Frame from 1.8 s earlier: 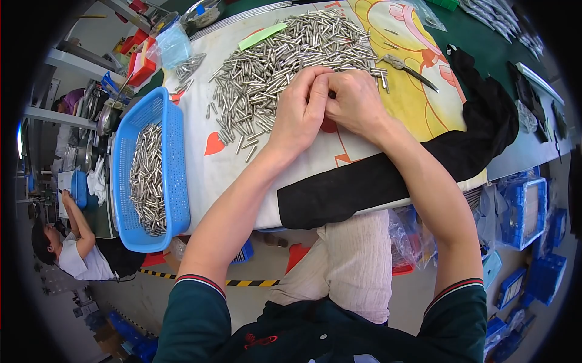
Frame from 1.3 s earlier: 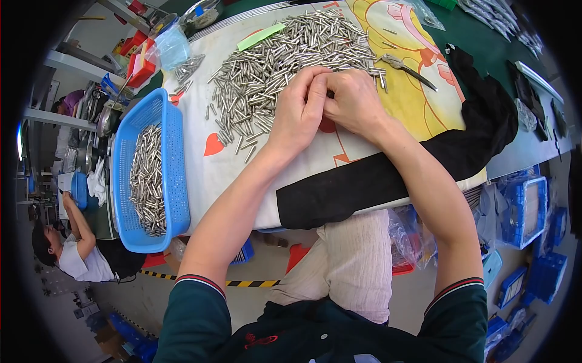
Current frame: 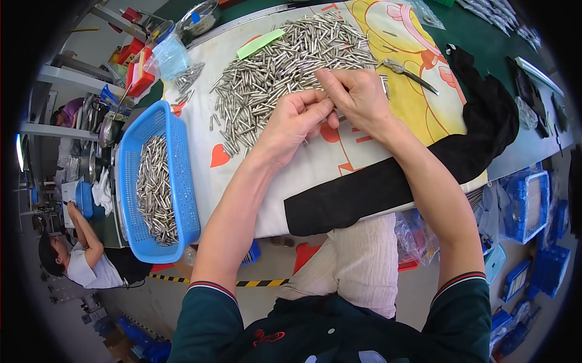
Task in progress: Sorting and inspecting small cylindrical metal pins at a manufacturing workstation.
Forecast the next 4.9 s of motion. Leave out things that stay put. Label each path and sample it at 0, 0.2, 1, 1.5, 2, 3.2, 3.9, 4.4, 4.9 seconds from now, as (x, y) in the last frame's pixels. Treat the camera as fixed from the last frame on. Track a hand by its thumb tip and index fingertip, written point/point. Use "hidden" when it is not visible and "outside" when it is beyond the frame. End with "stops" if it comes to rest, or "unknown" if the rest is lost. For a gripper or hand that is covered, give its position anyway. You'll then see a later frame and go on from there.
small silver metal pin: hidden hidden (334, 92) (333, 91) hidden hidden (269, 94) (280, 97) (286, 91)
slim silver metal pin: hidden hidden hidden hidden hidden (312, 157) (289, 117) (294, 103) (298, 110)
left hand: (330, 100)/(336, 110) (332, 106)/(338, 110) (326, 95)/(339, 109) (324, 91)/(337, 104) (334, 105)/(337, 120) (321, 92)/(327, 128) (256, 73)/(265, 85) (264, 76)/(279, 80) (273, 78)/(284, 81)
right hand: (314, 74)/(325, 95) (313, 80)/(325, 94) (344, 43)/(338, 95) (342, 48)/(339, 91) (313, 83)/(329, 100) (314, 80)/(321, 111) (293, 130)/(311, 127) (298, 115)/(312, 117) (307, 102)/(322, 111)

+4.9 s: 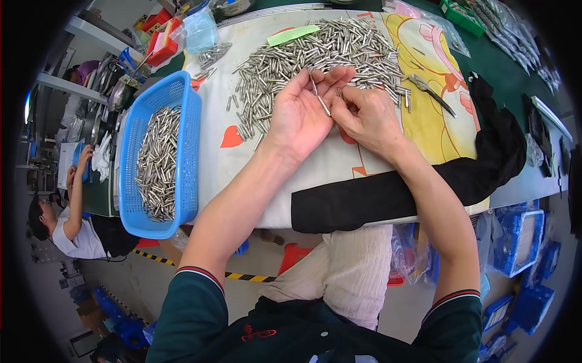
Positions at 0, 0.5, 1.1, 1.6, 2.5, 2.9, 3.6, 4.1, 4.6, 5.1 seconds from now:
small silver metal pin: (314, 86) (316, 90) (339, 87) (336, 89) (312, 61) (157, 105) hidden hidden hidden hidden
slim silver metal pin: (324, 106) (337, 94) (333, 101) (331, 107) (361, 123) (361, 123) (361, 123) (361, 123) (377, 106) hidden
left hand: (303, 71)/(315, 76) (308, 71)/(326, 80) (331, 75)/(338, 81) (336, 85)/(336, 102) (295, 64)/(307, 65) (143, 107)/(153, 99) (340, 145)/(340, 137) (360, 125)/(358, 118) (352, 115)/(354, 107) (354, 117)/(354, 111)
right hand: (332, 101)/(345, 113) (342, 86)/(339, 109) (329, 93)/(344, 115) (334, 99)/(341, 106) (370, 58)/(375, 80) (378, 57)/(379, 72) (387, 47)/(383, 65) (405, 48)/(399, 63) (383, 99)/(384, 97) (364, 90)/(372, 86)

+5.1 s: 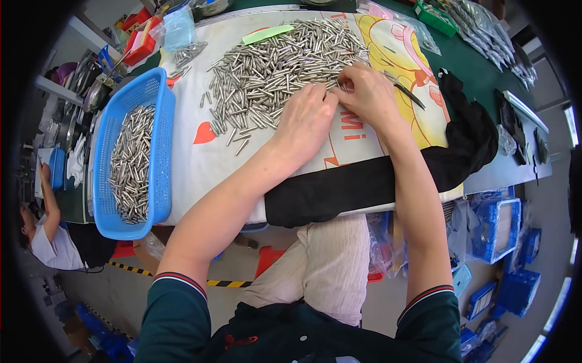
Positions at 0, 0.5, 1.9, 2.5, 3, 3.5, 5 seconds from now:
right hand: (335, 85)/(343, 81) (348, 90)/(350, 86) (359, 93)/(365, 91) (356, 93)/(363, 93) (357, 91)/(361, 91) (349, 83)/(355, 79) (344, 93)/(348, 97)

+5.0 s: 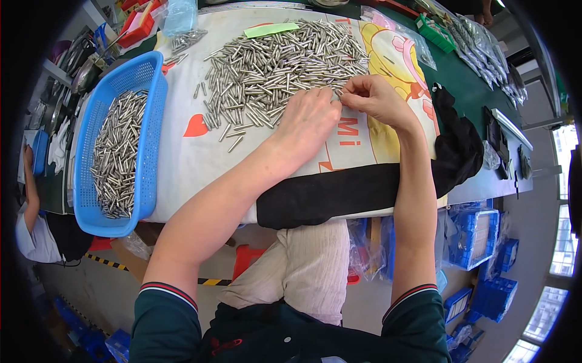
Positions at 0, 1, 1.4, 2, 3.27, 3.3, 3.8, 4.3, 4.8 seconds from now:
left hand: (323, 114)/(324, 111) (324, 104)/(323, 102) (318, 101)/(315, 100) (320, 107)/(316, 104) (329, 112)/(330, 107) stops
right hand: (341, 99)/(345, 103) (339, 102)/(343, 100) (341, 92)/(346, 90) (334, 99)/(342, 98) (336, 96)/(341, 94) stops

